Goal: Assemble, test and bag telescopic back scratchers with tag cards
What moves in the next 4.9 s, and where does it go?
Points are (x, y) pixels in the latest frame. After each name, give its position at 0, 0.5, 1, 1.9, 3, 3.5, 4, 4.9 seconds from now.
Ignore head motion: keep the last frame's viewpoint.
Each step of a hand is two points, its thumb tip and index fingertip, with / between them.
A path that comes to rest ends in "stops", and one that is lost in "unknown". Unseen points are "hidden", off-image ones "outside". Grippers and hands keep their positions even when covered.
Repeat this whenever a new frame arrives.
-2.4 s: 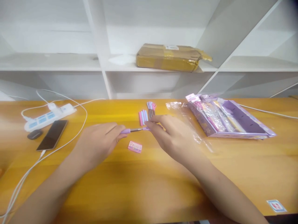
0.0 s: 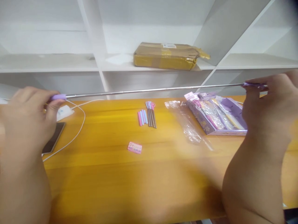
purple telescopic back scratcher: (154, 90) (161, 91) (158, 97) (135, 129) (139, 103) (151, 97) (161, 96) (152, 105)
left hand: (64, 100)/(63, 96) (64, 101)/(63, 100) (79, 110)/(75, 110) (125, 132)/(120, 135) (94, 110)/(91, 107) (83, 105)/(80, 104) (79, 107)/(80, 103) (111, 118)/(114, 114)

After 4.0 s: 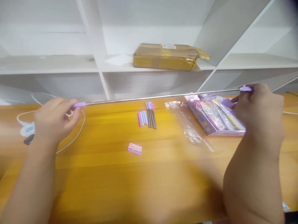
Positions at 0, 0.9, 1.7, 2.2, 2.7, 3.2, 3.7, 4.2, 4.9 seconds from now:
purple telescopic back scratcher: (161, 96) (151, 106) (132, 140) (110, 131) (115, 135) (128, 147) (134, 150) (148, 141) (141, 147)
clear plastic sleeve bag: (192, 126) (192, 126) (192, 126) (188, 123) (207, 114) (111, 149) (119, 154) (97, 138) (101, 138)
left hand: (78, 108)/(79, 104) (110, 119)/(114, 115) (128, 145)/(130, 147) (113, 135)/(114, 137) (121, 143)/(123, 141) (136, 168)/(133, 161) (137, 170)/(137, 169) (123, 147)/(124, 148) (123, 148)/(120, 153)
right hand: (241, 95)/(240, 90) (196, 102)/(195, 100) (151, 133)/(150, 128) (192, 125)/(198, 123) (209, 115)/(202, 110) (127, 161)/(120, 153) (131, 154)/(129, 153) (151, 139)/(144, 143) (132, 157)/(137, 157)

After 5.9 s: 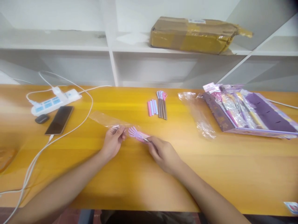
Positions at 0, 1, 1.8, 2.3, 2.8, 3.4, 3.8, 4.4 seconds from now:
purple telescopic back scratcher: (147, 140) (149, 140) (148, 141) (142, 142) (138, 141) (134, 138) (128, 134) (128, 135)
clear plastic sleeve bag: (111, 123) (114, 124) (122, 126) (126, 132) (127, 134) (123, 131) (116, 126) (111, 122)
left hand: (124, 126)/(122, 131) (125, 128)/(124, 132) (133, 136)/(133, 134) (136, 141)/(138, 143) (137, 140)/(139, 143) (136, 139)/(138, 144) (131, 132)/(133, 138) (133, 136)/(136, 140)
right hand: (150, 144)/(146, 143) (154, 143)/(152, 146) (151, 145)/(147, 147) (144, 153)/(147, 130) (143, 154)/(149, 130) (143, 151)/(144, 134) (153, 147)/(152, 151) (145, 150)/(145, 154)

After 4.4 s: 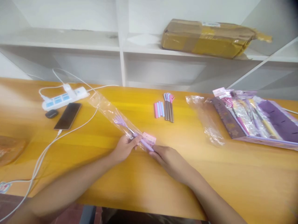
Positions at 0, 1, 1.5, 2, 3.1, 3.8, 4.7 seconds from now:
purple telescopic back scratcher: (134, 134) (134, 131) (133, 131) (137, 136) (138, 132) (138, 135) (144, 138)
clear plastic sleeve bag: (119, 120) (130, 123) (132, 130) (136, 131) (134, 125) (135, 128) (142, 133)
left hand: (140, 136)/(141, 140) (149, 152)/(148, 154) (140, 135)/(143, 135) (148, 147)/(148, 147) (152, 158)/(153, 148) (151, 156)/(150, 154) (150, 154)/(149, 146)
right hand: (151, 151)/(150, 155) (147, 160)/(148, 140) (151, 156)/(147, 153) (154, 163)/(154, 154) (148, 153)/(150, 145) (150, 151)/(149, 162) (153, 148)/(148, 159)

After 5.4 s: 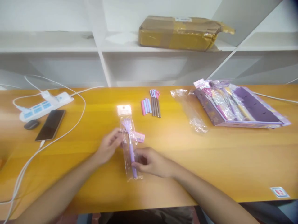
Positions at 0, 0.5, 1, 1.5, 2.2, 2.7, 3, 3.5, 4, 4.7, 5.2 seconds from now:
purple telescopic back scratcher: (131, 148) (121, 160) (127, 177) (126, 182) (129, 190) (133, 189) (133, 190) (133, 189) (133, 188) (134, 187) (136, 186)
clear plastic sleeve bag: (129, 144) (120, 158) (127, 174) (126, 178) (129, 186) (134, 183) (133, 184) (133, 183) (133, 182) (135, 182) (137, 181)
stack of pink tag cards: (139, 138) (136, 135) (139, 135) (143, 129) stops
single pink tag card: hidden hidden hidden hidden (132, 153) (140, 133) (140, 132) (143, 131) (138, 133) (137, 140) (137, 143)
left hand: (123, 137)/(125, 135) (117, 127)/(115, 126) (127, 136)/(124, 132) (125, 136)/(123, 142) (127, 138)/(128, 148) (135, 152)/(131, 140) (136, 154)/(137, 139) (131, 149)/(139, 137) (122, 140)/(135, 136) (118, 133)/(138, 133) (114, 131)/(137, 130)
right hand: (132, 167)/(134, 166) (138, 145)/(138, 143) (141, 139)/(141, 132) (147, 133)/(144, 133) (138, 150)/(130, 148) (142, 136)/(139, 135) (143, 136)/(142, 132) (148, 133)/(144, 135) (144, 136)/(140, 130) (145, 139)/(135, 134) (148, 141)/(136, 137)

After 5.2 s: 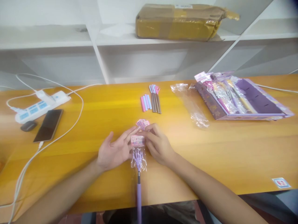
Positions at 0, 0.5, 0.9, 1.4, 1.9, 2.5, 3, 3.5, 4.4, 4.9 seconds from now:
purple telescopic back scratcher: (139, 184) (139, 180) (138, 180) (138, 178) (138, 179) (136, 182) (135, 185) (133, 177) (233, 95) (234, 94)
clear plastic sleeve bag: (139, 179) (139, 176) (138, 176) (138, 176) (138, 177) (136, 179) (135, 181) (132, 176) (232, 93) (233, 92)
single pink tag card: (138, 141) (136, 139) (135, 136) (136, 138) (133, 140) (131, 143) (134, 140) (126, 133) hidden hidden
left hand: (113, 129)/(138, 128) (113, 129)/(136, 125) (113, 129)/(133, 124) (126, 141)/(132, 125) (136, 147)/(139, 139) (134, 142)/(137, 143) (134, 144)/(137, 136) (126, 133)/(128, 128) (126, 132)/(135, 139) (127, 133)/(135, 141)
right hand: (149, 138)/(137, 134) (145, 138)/(141, 128) (136, 144)/(136, 130) (140, 140)/(136, 135) (140, 141)/(138, 140) (137, 147)/(136, 146) (137, 145)/(142, 142) (136, 161)/(142, 155) (254, 77)/(249, 81) (222, 93)/(243, 83)

